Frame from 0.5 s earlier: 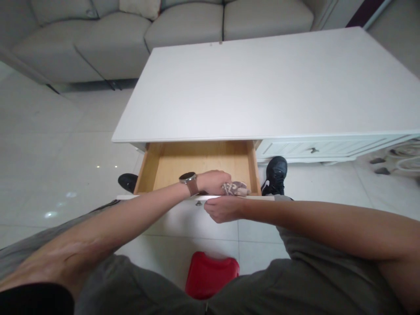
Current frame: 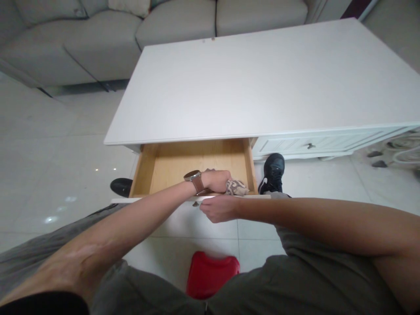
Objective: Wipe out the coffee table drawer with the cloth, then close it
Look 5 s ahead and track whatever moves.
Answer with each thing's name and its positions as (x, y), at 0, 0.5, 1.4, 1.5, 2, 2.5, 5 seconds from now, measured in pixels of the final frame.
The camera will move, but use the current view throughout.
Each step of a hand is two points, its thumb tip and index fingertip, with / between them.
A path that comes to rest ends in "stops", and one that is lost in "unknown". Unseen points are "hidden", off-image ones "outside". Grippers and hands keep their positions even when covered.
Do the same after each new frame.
patterned brown and cream cloth: (236, 187) (161, 183) (130, 163) (130, 165) (137, 167) (138, 165) (131, 194)
wooden drawer with white front: (194, 168) (201, 170) (201, 171) (201, 171) (201, 172) (198, 170) (189, 183)
left hand: (225, 192)/(224, 192) (159, 191)/(161, 192) (107, 166)/(123, 164) (110, 173)/(127, 170) (130, 185)/(132, 182) (133, 180)/(134, 177) (123, 196)/(141, 186)
right hand: (208, 213)/(212, 213) (211, 212)/(215, 210) (212, 209)/(216, 207) (212, 209)/(216, 208) (212, 209)/(216, 208) (210, 201)/(199, 202) (202, 221)/(205, 213)

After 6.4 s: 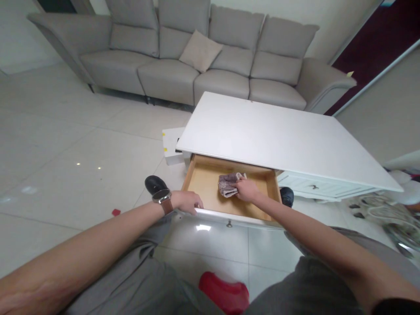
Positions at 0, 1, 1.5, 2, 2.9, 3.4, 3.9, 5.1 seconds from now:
patterned brown and cream cloth: (229, 185) (207, 177) (257, 184) (256, 182) (253, 177) (261, 196) (266, 209) (273, 204)
right hand: (237, 192)/(232, 186) (199, 189)/(197, 174) (255, 184)/(261, 176) unknown

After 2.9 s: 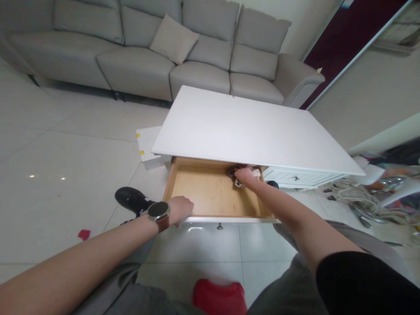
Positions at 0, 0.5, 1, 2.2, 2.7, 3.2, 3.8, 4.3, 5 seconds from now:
patterned brown and cream cloth: (240, 176) (248, 194) (254, 207) (261, 201) (240, 187) (200, 178) (215, 178) (244, 183) (234, 180)
left hand: (174, 227)/(181, 223) (174, 228)/(180, 225) (175, 230)/(178, 226) (184, 226)/(187, 222) (192, 225)/(186, 221) stops
right hand: (236, 178)/(236, 175) (251, 195)/(248, 191) (262, 208)/(256, 206) (269, 205)/(262, 202) (245, 198)/(235, 187) (198, 190)/(192, 179) (217, 189)/(211, 175) (245, 193)/(240, 180) (231, 191)/(229, 179)

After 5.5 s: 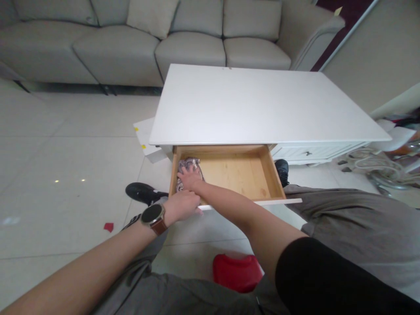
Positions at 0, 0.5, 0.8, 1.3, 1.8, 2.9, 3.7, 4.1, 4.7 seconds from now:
patterned brown and cream cloth: (189, 173) (222, 166) (253, 168) (253, 174) (239, 173) (254, 173) (247, 180) (209, 182) (212, 176)
right hand: (184, 189)/(178, 176) (224, 179)/(218, 165) (255, 180)/(249, 165) (260, 189)/(246, 175) (242, 189)/(232, 174) (258, 188)/(248, 172) (250, 196)/(240, 181) (210, 200)/(200, 186) (217, 191)/(205, 179)

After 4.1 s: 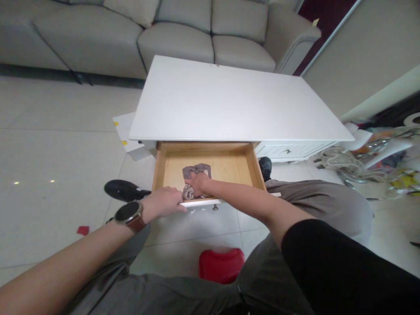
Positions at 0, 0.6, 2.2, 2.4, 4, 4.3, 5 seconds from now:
patterned brown and cream cloth: (195, 179) (198, 173) (262, 180) (254, 175) (164, 170) (183, 173) (250, 166)
wooden drawer with white front: (209, 173) (210, 172) (210, 169) (210, 165) (211, 161) stops
left hand: (185, 209)/(177, 209) (185, 208)/(174, 210) (185, 194)/(179, 195) (186, 185)/(179, 186) (130, 169)/(139, 167) (140, 166)/(147, 161) (170, 172)/(170, 172)
right hand: (196, 197)/(186, 183) (203, 188)/(191, 176) (272, 186)/(259, 182) (261, 183)/(248, 173) (143, 182)/(134, 178) (187, 183)/(178, 170) (253, 174)/(250, 161)

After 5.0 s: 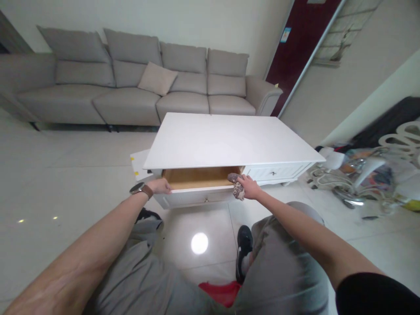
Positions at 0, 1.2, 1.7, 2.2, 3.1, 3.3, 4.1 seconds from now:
patterned brown and cream cloth: (237, 186) hidden hidden (256, 183) (203, 180) (198, 193) (189, 185)
left hand: (171, 193)/(171, 193) (176, 196)/(179, 197) (177, 191)/(180, 198) (179, 190)/(180, 196) (195, 187)/(187, 164) (193, 182)/(188, 172) (179, 168)/(180, 168)

